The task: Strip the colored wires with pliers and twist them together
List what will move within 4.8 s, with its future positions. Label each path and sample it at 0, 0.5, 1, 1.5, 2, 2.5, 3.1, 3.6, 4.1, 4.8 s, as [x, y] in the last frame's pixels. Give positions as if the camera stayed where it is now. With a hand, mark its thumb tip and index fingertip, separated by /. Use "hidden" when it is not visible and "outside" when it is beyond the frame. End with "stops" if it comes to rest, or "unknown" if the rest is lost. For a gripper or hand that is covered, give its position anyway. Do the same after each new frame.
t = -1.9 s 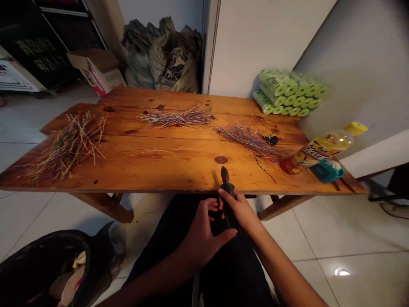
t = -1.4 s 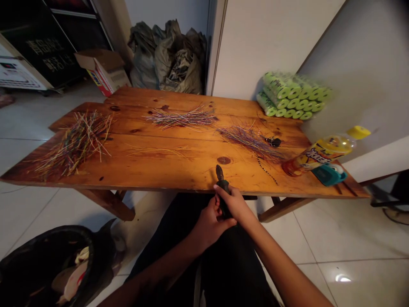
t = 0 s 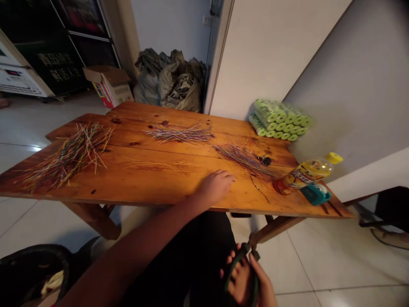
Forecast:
pliers with dark green handles: [246, 260] [246, 261] [247, 260] [246, 260] [245, 263] [244, 262] [239, 257] [227, 227] [227, 221] [221, 220]
thin colored wire: hidden hidden hidden hidden [195, 148] [169, 145] [190, 170] [208, 197] [202, 201] [195, 202]
left hand: [232, 182]/[236, 182] [236, 170]/[237, 172] [238, 162]/[240, 162] [236, 149]/[236, 150] [194, 149]/[194, 152] [168, 147]/[169, 148] [184, 170]/[186, 170] [197, 200]/[200, 201] [188, 203]/[193, 204] [177, 203]/[182, 202]
right hand: [248, 253]/[242, 246] [246, 263]/[241, 254] [246, 264]/[240, 254] [246, 263]/[241, 255] [245, 263]/[235, 257] [242, 259]/[235, 254] [238, 251]/[229, 253] [223, 224]/[217, 236] [225, 213]/[219, 226] [220, 213]/[213, 224]

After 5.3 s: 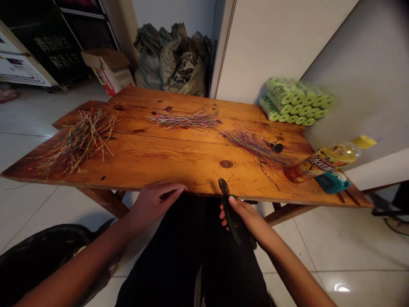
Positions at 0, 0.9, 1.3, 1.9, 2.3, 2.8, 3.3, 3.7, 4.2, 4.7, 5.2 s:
pliers with dark green handles: [229, 205] [227, 203] [226, 201] [219, 192] [223, 195] [222, 194] [234, 191] [245, 196] [252, 214] [251, 209] [225, 213]
thin colored wire: [201, 188] [199, 187] [199, 186] [204, 177] hidden hidden hidden hidden hidden [195, 185] [210, 186]
left hand: [181, 191]/[187, 189] [179, 190]/[184, 187] [178, 191]/[182, 188] [200, 190]/[200, 179] [232, 225]/[228, 204] [237, 237]/[228, 201] [212, 185]/[216, 184] [188, 183]/[193, 177] [184, 194]/[191, 184] [185, 191]/[191, 183] [200, 191]/[205, 185]
right hand: [229, 196]/[221, 209] [227, 194]/[219, 208] [225, 192]/[220, 206] [215, 192]/[216, 202] [221, 190]/[219, 201] [220, 189]/[218, 201] [233, 186]/[227, 197] [248, 186]/[238, 196] [256, 201]/[241, 206] [255, 200]/[240, 207] [224, 210]/[214, 222]

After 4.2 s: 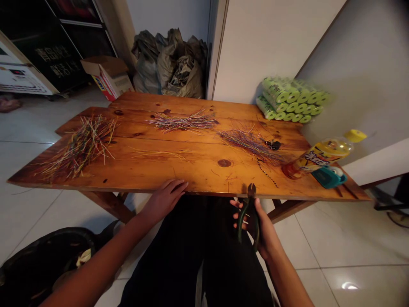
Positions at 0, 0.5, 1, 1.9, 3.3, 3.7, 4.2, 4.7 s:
pliers with dark green handles: [250, 210] [248, 205] [223, 210] [223, 193] [234, 188] [243, 187] [239, 179] [245, 177]
thin colored wire: hidden [194, 185] [208, 184] hidden [216, 172] [205, 169] [211, 173] [209, 174]
left hand: [184, 194]/[190, 184] [184, 191]/[190, 183] [199, 189]/[203, 184] [233, 232]/[224, 200] [209, 174]/[211, 172] [198, 169]/[200, 166] [198, 173]/[202, 170] [194, 179]/[198, 177]
right hand: [254, 197]/[239, 203] [251, 196]/[238, 204] [222, 206]/[213, 219] [220, 185]/[217, 199] [235, 178]/[225, 188] [246, 177]/[234, 186] [235, 181]/[226, 179] [237, 183]/[235, 169]

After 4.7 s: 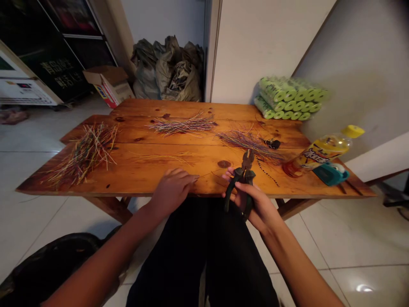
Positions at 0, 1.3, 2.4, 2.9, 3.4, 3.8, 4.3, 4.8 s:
pliers with dark green handles: [243, 177] [235, 202] [230, 224] [244, 225] [241, 219] [249, 214] [244, 218] [231, 198]
thin colored wire: [208, 176] [213, 204] hidden hidden hidden hidden [200, 189] [205, 183]
left hand: [194, 181]/[198, 179] [209, 212]/[215, 216] [214, 206]/[218, 214] [191, 161]/[192, 164] [224, 216]/[229, 210] [224, 224]/[221, 236] [193, 186]/[196, 195] [197, 182]/[199, 190]
right hand: [236, 183]/[234, 169] [230, 210]/[222, 199] [214, 229]/[216, 244] [232, 218]/[233, 223] [234, 207]/[234, 209] [245, 202]/[246, 198] [237, 211]/[232, 217] [222, 191]/[222, 207]

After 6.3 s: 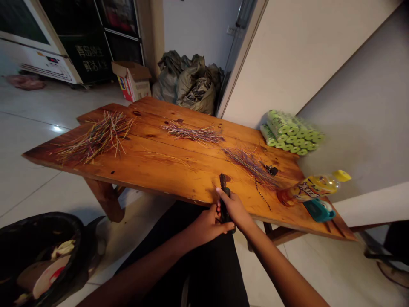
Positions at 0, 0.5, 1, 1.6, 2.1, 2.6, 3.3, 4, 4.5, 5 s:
pliers with dark green handles: [225, 195] [227, 196] [233, 192] [222, 197] [220, 196] [222, 196] [219, 190] [223, 192] [223, 190] [229, 189]
thin colored wire: hidden [215, 172] [207, 168] [211, 173] [211, 175] hidden hidden hidden hidden hidden
left hand: [233, 223]/[229, 211] [209, 172]/[213, 172] [199, 168]/[204, 167] [209, 173]/[205, 165] [210, 175]/[206, 178] [213, 183]/[207, 178] [231, 220]/[225, 201] [236, 220]/[229, 197] [233, 219]/[225, 198] [243, 222]/[232, 194]
right hand: [217, 187]/[219, 205] [218, 188]/[220, 202] [229, 182]/[224, 191] [216, 188]/[211, 202] [212, 186]/[211, 199] [215, 188]/[215, 204] [211, 182]/[214, 199] [213, 185]/[216, 196] [212, 189]/[218, 197] [220, 187]/[219, 192]

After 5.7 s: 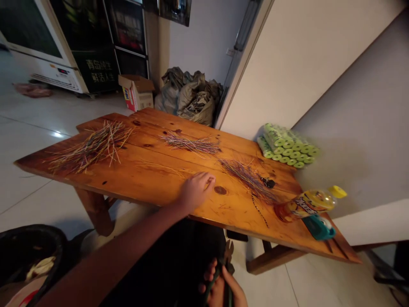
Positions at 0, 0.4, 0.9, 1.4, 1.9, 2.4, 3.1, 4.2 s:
pliers with dark green handles: [224, 269] [225, 266] [225, 263] [225, 261] [224, 261] [227, 260] [235, 223] [217, 216]
thin colored wire: hidden hidden hidden hidden hidden [247, 137] [211, 193] [210, 199]
left hand: [213, 181]/[216, 181] [233, 183]/[232, 184] [239, 178]/[240, 178] [248, 180]/[247, 175] [246, 168]/[246, 169] [245, 136]/[244, 137] [199, 186]/[199, 190] [209, 198]/[208, 204]
right hand: [221, 266]/[214, 262] [224, 260]/[216, 258] [224, 258]/[216, 256] [226, 257]/[217, 255] [225, 255]/[217, 254] [229, 257]/[218, 254] [226, 215]/[220, 228] [207, 212]/[210, 230]

